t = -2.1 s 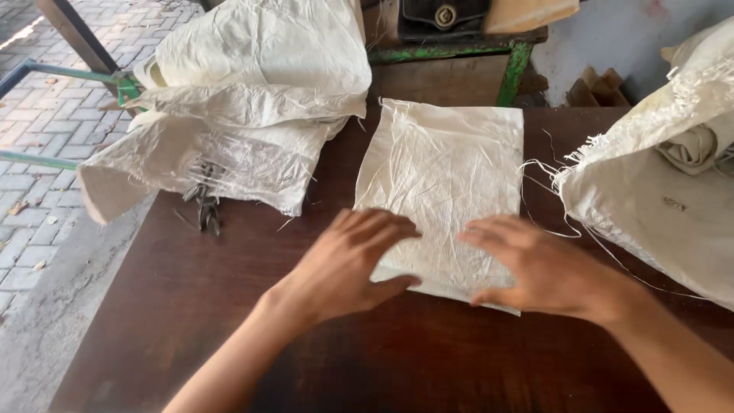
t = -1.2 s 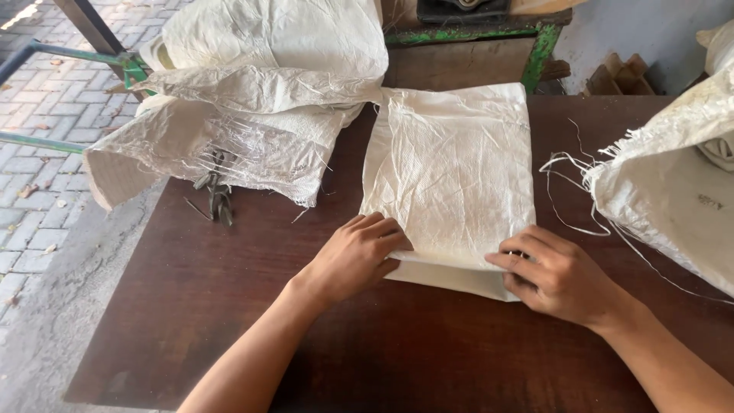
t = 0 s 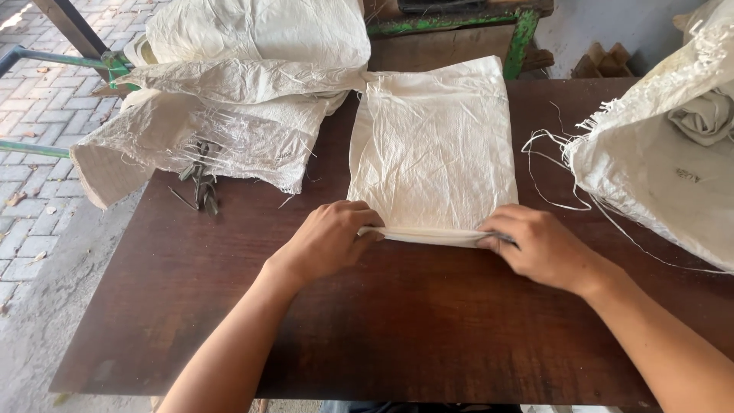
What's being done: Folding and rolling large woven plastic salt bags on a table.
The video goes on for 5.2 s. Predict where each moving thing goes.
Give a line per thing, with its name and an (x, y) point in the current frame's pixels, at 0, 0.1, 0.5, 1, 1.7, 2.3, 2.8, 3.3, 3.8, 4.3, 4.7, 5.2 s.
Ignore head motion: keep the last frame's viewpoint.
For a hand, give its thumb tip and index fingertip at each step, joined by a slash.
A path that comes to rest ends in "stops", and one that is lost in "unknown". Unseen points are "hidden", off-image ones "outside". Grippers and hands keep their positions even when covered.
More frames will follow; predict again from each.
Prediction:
left hand: (376, 242)/(377, 226) (374, 235)/(375, 226) (377, 220)/(378, 216) (383, 235)/(376, 220) (370, 199)/(366, 196) (379, 207)/(375, 204) (380, 207)/(373, 202) (385, 232)/(372, 211) (387, 223)/(368, 209) (388, 213)/(362, 205) (385, 208)/(369, 202) (383, 223)/(372, 200)
right hand: (482, 249)/(480, 237) (486, 242)/(481, 230) (480, 232)/(480, 222) (482, 243)/(479, 232) (489, 219)/(482, 214) (490, 213)/(480, 205) (492, 213)/(480, 206) (491, 217)/(483, 210) (477, 245)/(481, 214) (488, 226)/(485, 206) (490, 220)/(481, 199) (488, 213)/(493, 201)

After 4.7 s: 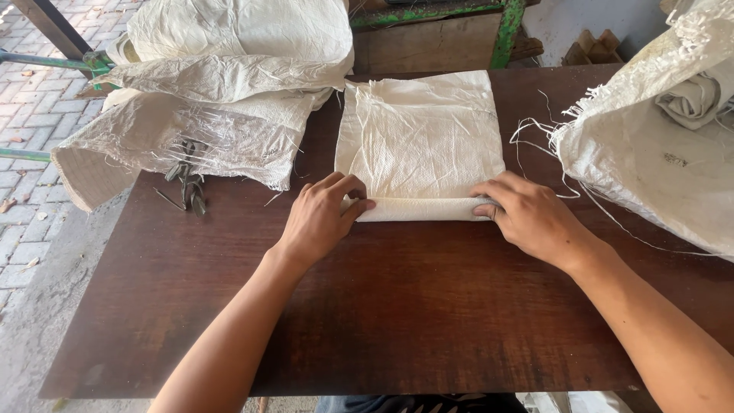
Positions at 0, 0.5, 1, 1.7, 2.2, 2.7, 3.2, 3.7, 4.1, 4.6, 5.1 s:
plain white woven sack: (420, 150) (422, 150) (415, 160) (419, 160) (417, 159) (417, 158) (417, 158) (417, 162) (420, 161) (422, 165) (416, 172)
left hand: (374, 205)/(358, 199) (373, 220)/(361, 197) (372, 205)/(349, 194) (378, 223)/(352, 205) (376, 209)/(346, 197) (371, 225)/(347, 197) (368, 215)/(343, 202) (365, 198)/(338, 187) (360, 199)/(346, 178) (359, 205)/(348, 188) (366, 201)/(347, 197)
right hand: (481, 213)/(472, 193) (479, 206)/(484, 194) (478, 215)/(478, 192) (474, 208)/(478, 195) (474, 223)/(476, 190) (483, 208)/(478, 183) stops

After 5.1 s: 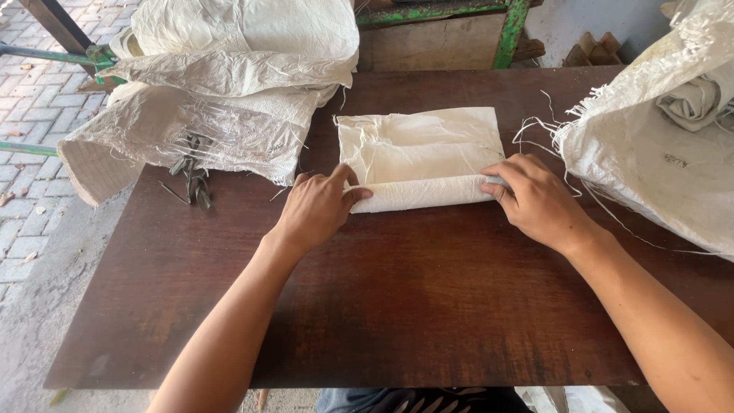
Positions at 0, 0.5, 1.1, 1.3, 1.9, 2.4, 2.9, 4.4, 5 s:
plain white woven sack: (420, 164) (423, 165) (423, 167) (420, 172) (421, 174) (421, 177) (423, 184) (427, 190) (429, 183)
left hand: (370, 191)/(351, 188) (361, 183)/(346, 174) (371, 205)/(358, 185) (375, 197)/(356, 184) (370, 190)/(351, 189) (364, 182)/(341, 169) (374, 210)/(355, 174) (390, 205)/(372, 165) (390, 177)/(369, 163)
right hand: (483, 193)/(483, 173) (480, 208)/(480, 179) (476, 208)/(483, 174) (476, 208)/(483, 172) (475, 208)/(484, 171) (476, 206)/(483, 180) (477, 192)/(479, 182) (480, 197)/(473, 173) (469, 177)/(471, 167)

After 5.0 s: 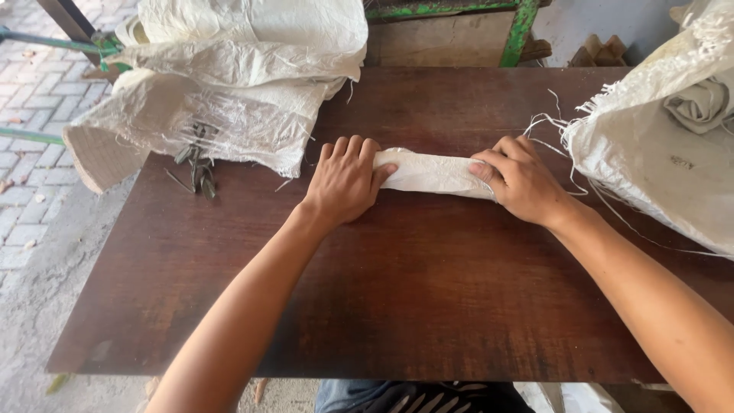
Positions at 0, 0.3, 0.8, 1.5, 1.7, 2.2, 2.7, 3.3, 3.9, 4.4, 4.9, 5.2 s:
plain white woven sack: (431, 174) (432, 166) (422, 151) (587, 187) outside outside hidden hidden hidden hidden hidden hidden
large frayed open sack: (670, 133) (670, 133) (670, 133) (670, 133) (670, 133) outside outside outside outside (711, 112) (678, 130) (678, 130)
left hand: (393, 167)/(373, 153) (395, 143)/(367, 143) (390, 127)/(364, 140) (562, 109)/(528, 102) (662, 85)/(612, 42) (662, 97)/(646, 91) (669, 105)/(646, 110) (630, 145)/(626, 140) (647, 157)/(630, 148) (601, 171)/(601, 142) (487, 133)/(479, 112) (353, 77)/(341, 49)
right hand: (472, 169)/(474, 160) (463, 157)/(464, 142) (452, 184)/(453, 129) (625, 274)/(593, 225) outside outside outside outside unknown

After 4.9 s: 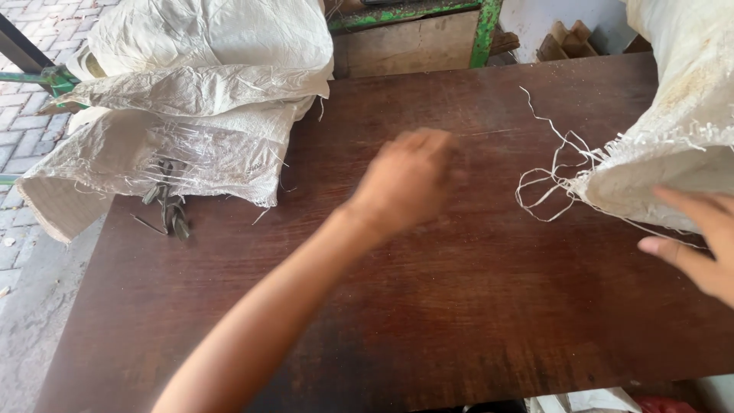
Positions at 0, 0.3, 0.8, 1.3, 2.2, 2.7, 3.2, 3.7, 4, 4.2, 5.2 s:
white printed salt sack: (210, 48) (210, 48) (226, 41) (237, 34) (371, 202) (364, 245) (344, 255) (352, 242) (344, 240) (338, 239) (515, 231)
left hand: (462, 173)/(453, 149) (317, 112)/(302, 84) (235, 42)/(241, 53) (274, 50)/(290, 48) (342, 297)/(324, 254) (446, 411)/(436, 365) (269, 358)/(249, 330) (52, 397)/outside unknown
right hand: (644, 241)/(664, 181) (559, 257)/(548, 198) (475, 244)/(455, 201) (488, 243)/(466, 204) (518, 235)/(522, 204) (509, 214)/(525, 169) (489, 229)/(489, 174) (488, 223)/(491, 171) (483, 224)/(488, 170) (483, 220)/(487, 168) (649, 142)/(613, 130)

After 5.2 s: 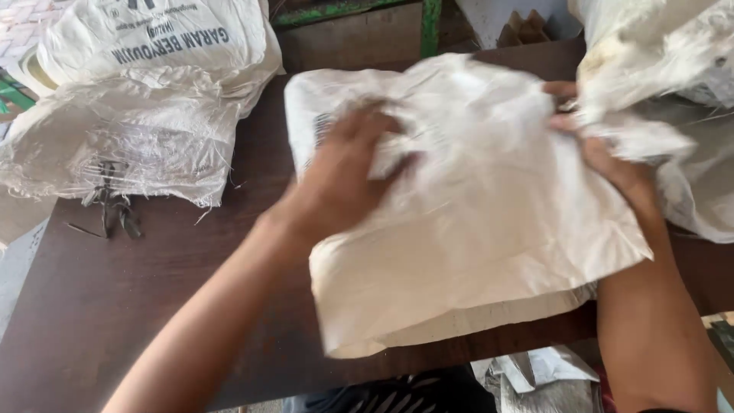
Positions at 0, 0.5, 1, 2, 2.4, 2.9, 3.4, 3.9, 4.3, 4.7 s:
white printed salt sack: (464, 206) (461, 206) (437, 189) (424, 191) (410, 198) (433, 124) (394, 97) (385, 132) (382, 137) (380, 136)
left hand: (421, 176)/(411, 157) (325, 190)/(305, 169) (312, 322)/(279, 263) (283, 191)/(300, 169) (276, 189)/(283, 175) (263, 174)/(259, 173) (268, 172)/(252, 176) (261, 168)/(256, 181) (264, 181)/(247, 168) (265, 189)/(240, 152)
right hand: (571, 113)/(542, 105) (543, 179)/(533, 170) (523, 195)/(517, 159) (536, 181)/(517, 167) (535, 182)/(528, 168) (505, 200)/(520, 171) (491, 135)/(523, 100) (481, 136)/(492, 132) (467, 150)/(497, 114) (431, 183)/(437, 157)

